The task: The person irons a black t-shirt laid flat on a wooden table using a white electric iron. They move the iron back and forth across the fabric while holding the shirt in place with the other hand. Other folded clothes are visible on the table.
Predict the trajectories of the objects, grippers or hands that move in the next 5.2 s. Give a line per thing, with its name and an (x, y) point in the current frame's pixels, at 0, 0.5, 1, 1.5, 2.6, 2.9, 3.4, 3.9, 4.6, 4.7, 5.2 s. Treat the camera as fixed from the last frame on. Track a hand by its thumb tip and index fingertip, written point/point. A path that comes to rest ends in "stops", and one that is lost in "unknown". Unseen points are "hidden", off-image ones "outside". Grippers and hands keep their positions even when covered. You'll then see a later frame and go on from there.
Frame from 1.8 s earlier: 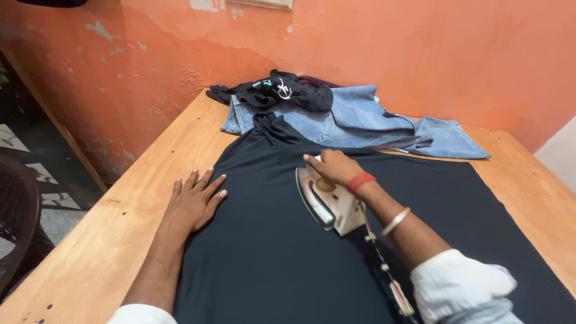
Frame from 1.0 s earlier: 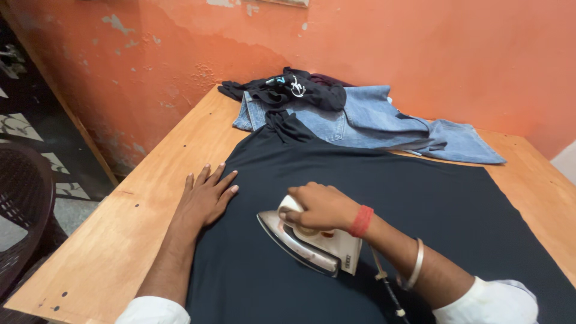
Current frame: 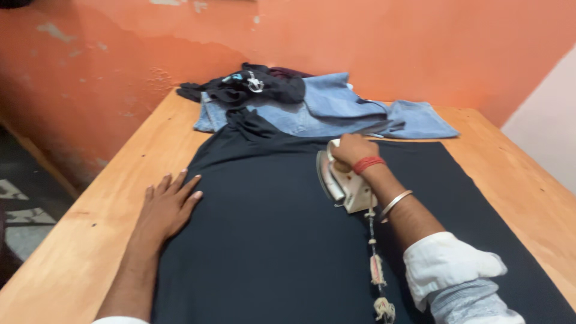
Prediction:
white electric iron: (345, 180) (435, 191) (487, 270) (481, 258) (508, 249) (536, 314) (486, 275) (486, 258) (499, 285) (497, 285) (393, 252)
left hand: (199, 196)/(196, 175) (196, 197)/(194, 176) (210, 196)/(208, 174) (288, 208)/(288, 186) (334, 205)/(334, 187) (422, 192)/(418, 177) (435, 175)/(427, 158) (436, 169)/(431, 154) (295, 195)/(294, 174) (279, 195)/(277, 174) (277, 192)/(274, 172)
right hand: (332, 148)/(344, 149) (432, 164)/(438, 162) (467, 240)/(471, 227) (461, 225)/(475, 226) (487, 209)/(484, 215) (502, 274)/(513, 272) (492, 264)/(494, 264) (487, 261)/(472, 245) (458, 242)/(472, 253) (459, 241)/(474, 256) (364, 221)/(379, 222)

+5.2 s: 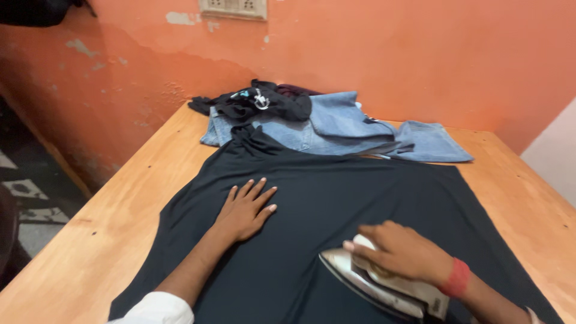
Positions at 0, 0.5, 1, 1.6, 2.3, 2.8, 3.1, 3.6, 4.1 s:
white electric iron: (383, 280) (369, 249) (426, 281) (407, 235) outside (353, 252) (361, 220) (436, 312) (369, 293)
left hand: (273, 208)/(273, 188) (272, 204)/(272, 186) (270, 203)/(272, 184) (267, 199)/(269, 182) (268, 201)/(270, 184) (268, 200)/(269, 184) (268, 201)/(270, 184) (267, 198)/(267, 184) (369, 274)/(342, 279)
right hand: (355, 245)/(372, 248) (340, 213)/(362, 225) (413, 254)/(426, 255) (377, 195)/(394, 216) (419, 293)/(442, 306) (318, 213)/(342, 222) (336, 174)/(356, 183) (415, 257)/(430, 265) (366, 222)/(347, 247)

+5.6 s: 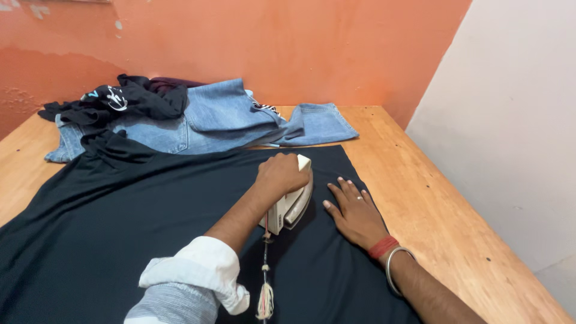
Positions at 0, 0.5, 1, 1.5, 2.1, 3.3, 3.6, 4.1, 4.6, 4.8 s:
white electric iron: (290, 196) (239, 259) (209, 258) (233, 208) (228, 274) outside outside (191, 319) (223, 231) (205, 256)
left hand: (304, 173)/(293, 167) (254, 229)/(242, 225) (221, 228)/(207, 228) (241, 182)/(230, 174) (244, 242)/(232, 235) outside/(297, 313) outside/(319, 318) (215, 281)/(195, 277) (237, 203)/(223, 199) (224, 225)/(207, 222)

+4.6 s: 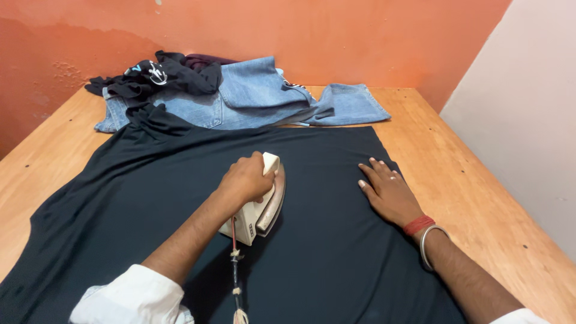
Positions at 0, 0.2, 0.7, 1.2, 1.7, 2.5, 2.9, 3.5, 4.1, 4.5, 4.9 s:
white electric iron: (258, 200) (243, 220) (231, 192) (267, 171) (269, 191) (299, 177) (317, 162) (340, 153) (315, 190) (334, 179) (297, 239)
left hand: (273, 173)/(259, 170) (262, 193)/(245, 190) (235, 173)/(234, 165) (270, 155)/(269, 142) (274, 171)/(274, 165) (302, 159)/(303, 148) (320, 147)/(321, 140) (342, 137)/(341, 125) (321, 173)/(322, 163) (336, 166)/(339, 154) (304, 222)/(306, 209)
right hand: (362, 183)/(363, 165) (361, 183)/(362, 165) (360, 182)/(361, 163) (365, 180)/(366, 163) (369, 180)/(378, 160) (371, 178)/(383, 161) (371, 179)/(386, 162) (375, 177)/(388, 160) (380, 176)/(383, 159) (383, 175)/(383, 157) (375, 180)/(376, 160)

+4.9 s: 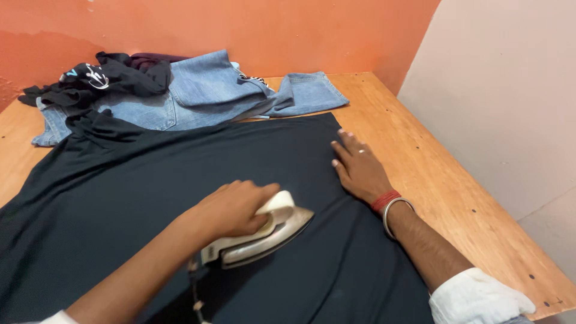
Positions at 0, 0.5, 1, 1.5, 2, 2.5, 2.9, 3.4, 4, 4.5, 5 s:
white electric iron: (258, 232) (315, 244) (306, 299) (328, 309) (284, 295) (218, 223) (235, 196) (160, 241) (197, 174) (222, 189) (257, 152)
left hand: (264, 215)/(266, 201) (322, 235)/(327, 219) (284, 300)/(290, 279) (303, 310)/(299, 303) (258, 304)/(261, 278) (214, 201)/(212, 194) (234, 173)/(233, 165) (156, 214)/(147, 208) (195, 153)/(184, 143) (220, 169)/(215, 160) (259, 139)/(251, 125)
right hand: (335, 164)/(334, 144) (325, 171)/(325, 147) stops

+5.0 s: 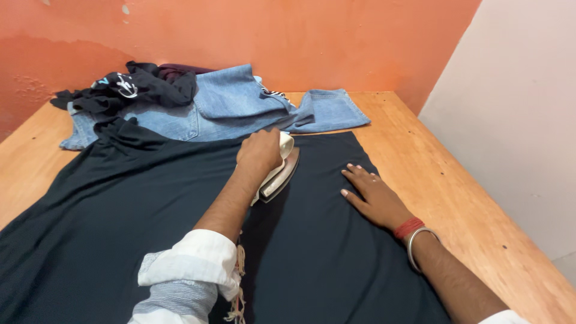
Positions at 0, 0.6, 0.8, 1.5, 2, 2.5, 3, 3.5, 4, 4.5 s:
white electric iron: (277, 168) (259, 224) (277, 212) (228, 276) (300, 275) (225, 299) (124, 265) (175, 208) (289, 239) (308, 231)
left hand: (281, 155)/(273, 141) (257, 208)/(260, 194) (277, 198)/(283, 183) (239, 260)/(234, 248) (305, 266)/(314, 248) (228, 287)/(228, 266) (119, 237)/(110, 226) (177, 190)/(167, 174) (312, 213)/(294, 198) (261, 154)/(258, 163)
right hand: (345, 194)/(345, 171) (344, 194)/(345, 172) (346, 192)/(345, 171) (346, 192)/(344, 173) (348, 191)/(346, 172) (346, 194)/(343, 174) (346, 192)/(343, 174) (347, 192)/(344, 173) (349, 183)/(350, 170) (326, 206)/(322, 173)

